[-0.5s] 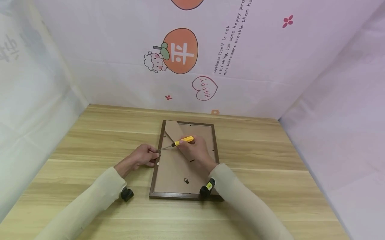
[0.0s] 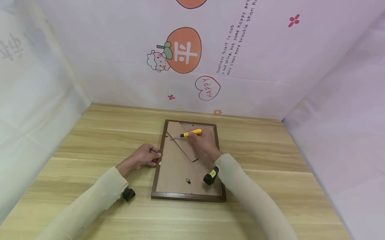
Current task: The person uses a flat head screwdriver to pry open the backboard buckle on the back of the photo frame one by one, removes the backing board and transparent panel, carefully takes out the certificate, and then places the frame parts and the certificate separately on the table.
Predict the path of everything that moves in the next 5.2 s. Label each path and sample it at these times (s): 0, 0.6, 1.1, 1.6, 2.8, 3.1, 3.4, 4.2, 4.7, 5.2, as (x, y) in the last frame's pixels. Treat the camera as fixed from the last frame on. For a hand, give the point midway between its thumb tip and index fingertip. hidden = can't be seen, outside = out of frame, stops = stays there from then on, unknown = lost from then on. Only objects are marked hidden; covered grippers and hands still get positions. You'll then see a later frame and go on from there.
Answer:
yellow-handled screwdriver: (186, 135) (184, 133) (184, 134) (184, 134) (170, 127) (168, 126) (169, 126) (184, 130) (194, 136) (201, 141)
left hand: (163, 155) (164, 155) (164, 151) (164, 151) (165, 151) (165, 151) (165, 151) (164, 151) (165, 149) (167, 143)
right hand: (192, 133) (191, 131) (191, 132) (191, 133) (171, 126) (167, 126) (168, 127) (189, 127) (202, 132) (209, 137)

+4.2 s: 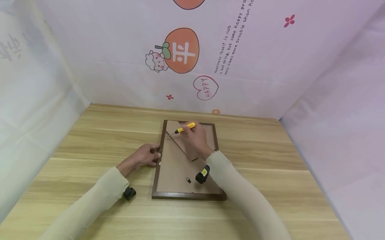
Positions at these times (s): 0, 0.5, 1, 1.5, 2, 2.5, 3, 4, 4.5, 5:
yellow-handled screwdriver: (182, 129) (192, 135) (200, 140) (201, 141) (203, 142) (203, 142) (204, 142) stops
left hand: (163, 151) (164, 148) (166, 142) (167, 142) (165, 137) (161, 134) (157, 135) (156, 123) (166, 123) (166, 127)
right hand: (187, 127) (200, 132) (208, 136) (209, 138) (212, 138) (212, 138) (213, 138) (214, 139) stops

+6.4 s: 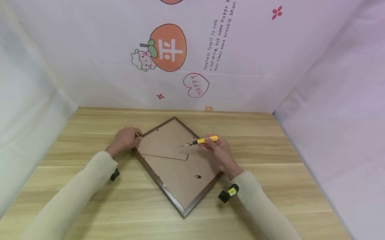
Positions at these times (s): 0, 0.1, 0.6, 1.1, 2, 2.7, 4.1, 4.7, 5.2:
yellow-handled screwdriver: (200, 141) (200, 141) (200, 141) (200, 142) (198, 141) (195, 141) (170, 148) (166, 149) (165, 150)
left hand: (145, 137) (144, 138) (141, 144) (141, 149) (142, 159) (143, 166) (145, 163) stops
right hand: (209, 137) (209, 137) (209, 137) (209, 137) (208, 137) (205, 137) (177, 145) (173, 147) (173, 147)

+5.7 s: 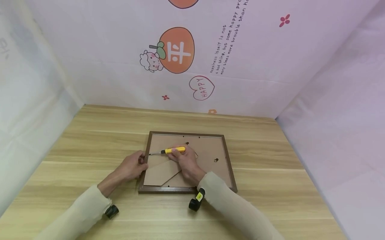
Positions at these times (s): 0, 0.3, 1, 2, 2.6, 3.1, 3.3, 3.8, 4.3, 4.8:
yellow-handled screwdriver: (168, 151) (167, 151) (157, 147) (148, 144) (160, 145) (173, 146) (178, 147) (185, 150) stops
left hand: (151, 162) (151, 162) (151, 162) (151, 162) (150, 161) (150, 159) (149, 155) (153, 144) (156, 134) (162, 133)
right hand: (176, 149) (175, 148) (159, 144) (148, 144) (163, 140) (180, 143) (185, 144) (192, 147) stops

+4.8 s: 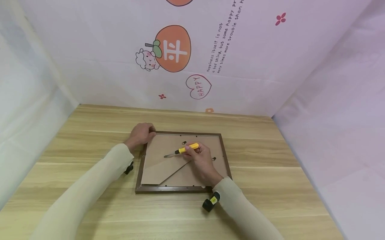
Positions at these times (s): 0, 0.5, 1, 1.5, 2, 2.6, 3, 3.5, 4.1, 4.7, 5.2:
left hand: (158, 132) (155, 135) (146, 139) (142, 149) (142, 155) (154, 145) (158, 143) (155, 150) (156, 159) (159, 164) (157, 160)

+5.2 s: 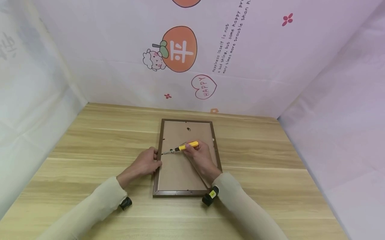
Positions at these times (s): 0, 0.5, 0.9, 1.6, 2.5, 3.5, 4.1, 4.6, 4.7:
yellow-handled screwdriver: (182, 148) (181, 147) (182, 148) (180, 149) (174, 146) (177, 146) (164, 142) (166, 141) (168, 142)
right hand: (189, 145) (189, 145) (190, 145) (189, 147) (178, 143) (181, 143) (164, 143) (165, 143) (168, 141)

